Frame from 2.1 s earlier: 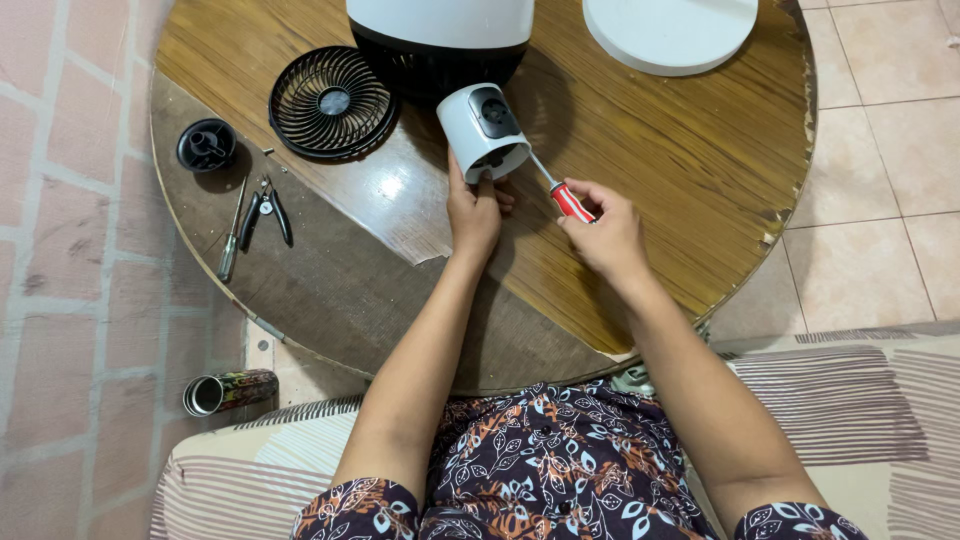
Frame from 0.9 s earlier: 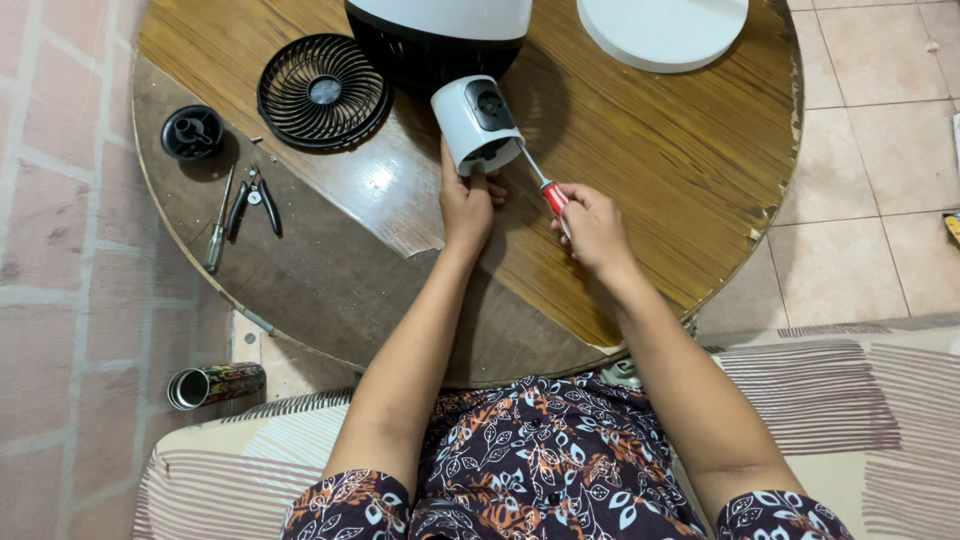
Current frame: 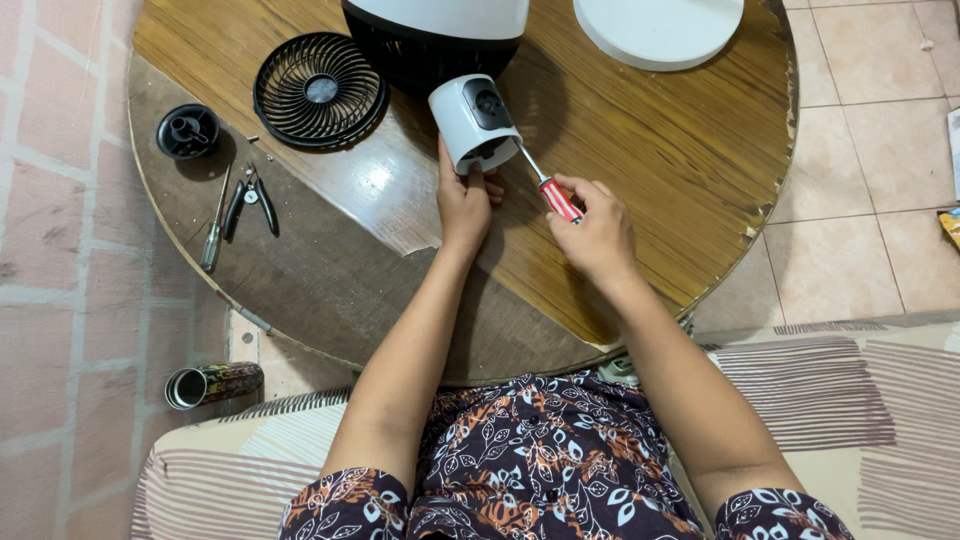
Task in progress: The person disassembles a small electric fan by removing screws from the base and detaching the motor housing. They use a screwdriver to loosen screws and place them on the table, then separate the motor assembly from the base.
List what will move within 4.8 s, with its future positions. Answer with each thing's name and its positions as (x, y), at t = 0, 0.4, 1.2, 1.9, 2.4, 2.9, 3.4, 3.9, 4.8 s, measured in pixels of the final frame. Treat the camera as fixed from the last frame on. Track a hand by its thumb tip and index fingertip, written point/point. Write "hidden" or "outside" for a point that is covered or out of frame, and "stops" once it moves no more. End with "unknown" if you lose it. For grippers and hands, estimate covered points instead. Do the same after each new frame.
right hand: (552, 214)/(558, 181) (571, 201)/(551, 196) (575, 200)/(551, 193) (572, 202)/(547, 193) (560, 215)/(565, 182) stops

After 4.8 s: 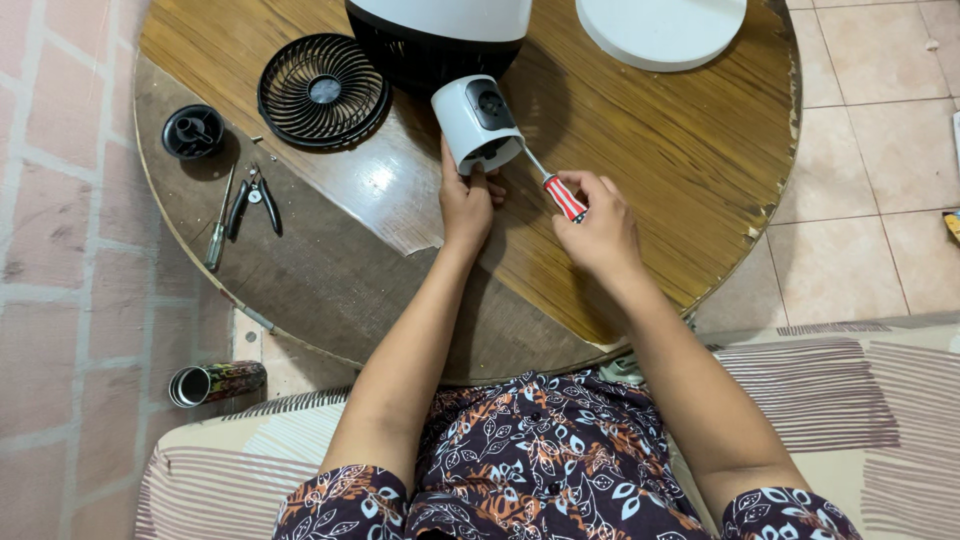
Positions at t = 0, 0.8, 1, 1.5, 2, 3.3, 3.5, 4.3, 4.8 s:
right hand: (564, 216)/(565, 179) (555, 211)/(567, 181) (577, 198)/(552, 195) (559, 211)/(565, 194) (564, 206)/(561, 185) (559, 210)/(556, 204) (568, 208)/(552, 206) (554, 212)/(552, 192) (568, 205)/(551, 198)

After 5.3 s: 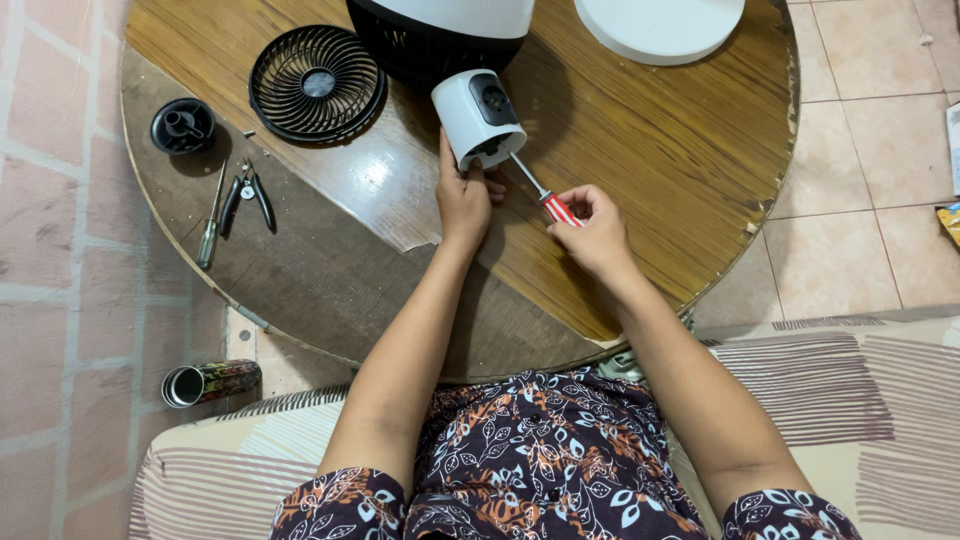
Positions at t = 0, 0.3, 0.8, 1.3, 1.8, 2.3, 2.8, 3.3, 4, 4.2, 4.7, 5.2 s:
red-handled screwdriver: (555, 207) (558, 224) (532, 209) (532, 224) (615, 171) (602, 170) (617, 160) stops
small metal screw: hidden hidden (457, 164) (456, 190) (455, 191) (453, 191) (451, 192) (374, 206) (272, 149) (267, 142) (271, 145) (272, 156)
left hand: (475, 160)/(442, 121) (455, 172)/(443, 141) (430, 187)/(427, 178) (447, 184)/(464, 186) (484, 188)/(499, 192) (479, 192)/(492, 192) (446, 199)/(448, 194) (379, 211)/(380, 201) (255, 206)/(259, 191) (260, 206)/(264, 193) (263, 212)/(267, 197) (278, 219)/(282, 205)
right hand: (551, 226)/(561, 202) (560, 243)/(561, 219) (537, 228)/(534, 205) (540, 240)/(534, 218) (612, 183)/(627, 166) (599, 186)/(617, 164) (571, 201)/(578, 194) (389, 218)/(372, 199) (282, 154)/(287, 148) (273, 147)/(282, 141) (276, 154)/(282, 140) (377, 201)/(370, 181)

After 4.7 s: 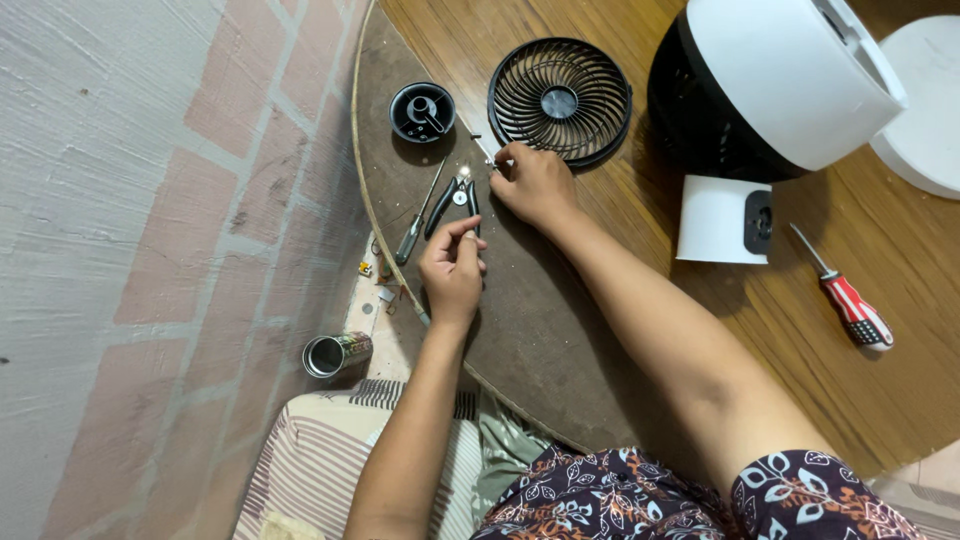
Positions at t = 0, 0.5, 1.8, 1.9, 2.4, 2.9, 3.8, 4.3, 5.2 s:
red-handled screwdriver: (843, 293) (843, 293) (807, 310) (809, 328) (717, 327) (699, 315) (697, 313) (698, 312) (705, 323)
black and white fan with cylindrical housing: (725, 216) (725, 216) (689, 220) (693, 218) (708, 204) (713, 206) (718, 206) (720, 207) (729, 220)
left hand: (469, 233)/(477, 220) (482, 245)/(489, 232) (666, 248)/(665, 244) (670, 246)/(669, 243) (683, 243)/(685, 235) (678, 250)/(695, 237) (677, 252)/(695, 226) (681, 254)/(696, 226) (721, 241)/(705, 245)
right hand: (493, 174)/(501, 159) (581, 259)/(583, 237) (806, 336)/(845, 316) (804, 347)/(841, 332) (725, 352)/(734, 312) (709, 341)/(713, 302) (707, 341)/(707, 301) (713, 334)/(704, 297) (704, 334)/(723, 296)

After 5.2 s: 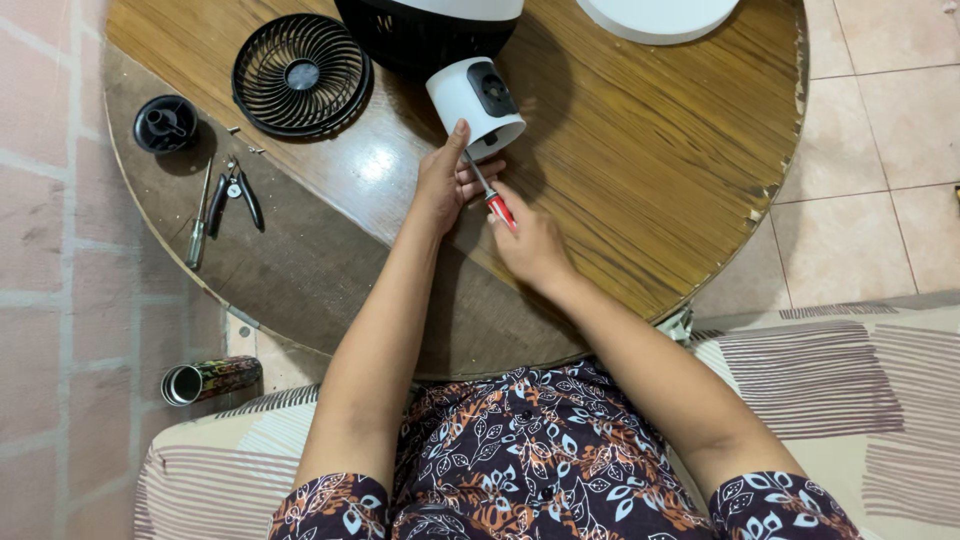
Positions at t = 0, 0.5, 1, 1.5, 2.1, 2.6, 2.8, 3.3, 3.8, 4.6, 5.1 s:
right hand: (490, 214)/(492, 174) (516, 210)/(493, 220) (503, 205)/(496, 203) (503, 225)/(511, 197) (499, 226)/(506, 194) (515, 212)/(491, 201) (508, 220)/(508, 188) (518, 210)/(496, 201) (519, 204)/(507, 197) (515, 213)/(493, 203) (494, 218)/(513, 185)

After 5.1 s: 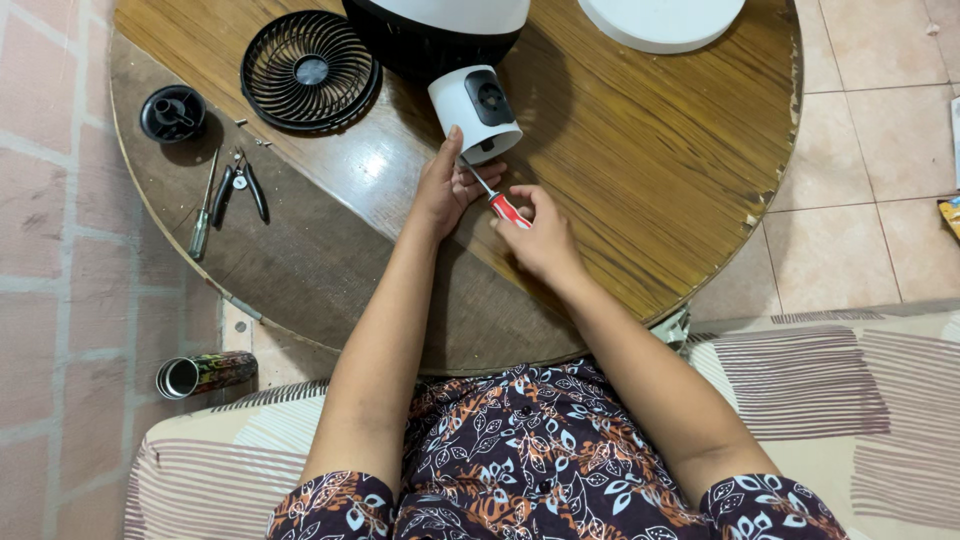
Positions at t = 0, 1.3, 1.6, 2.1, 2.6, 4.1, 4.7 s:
black and white fan with cylindrical housing: (474, 112) (474, 113) (473, 113) (469, 108) (471, 109) (446, 117) (458, 119)
left hand: (452, 130)/(480, 142) (451, 131)/(480, 141) (448, 130)/(480, 142) (439, 131)/(475, 143) (443, 132)/(477, 144) (404, 145)/(408, 159) (419, 177)/(443, 169)
right hand: (497, 220)/(517, 188) (487, 238)/(497, 201) (506, 216)/(485, 210) (479, 231)/(495, 201) (489, 230)/(495, 204) stops

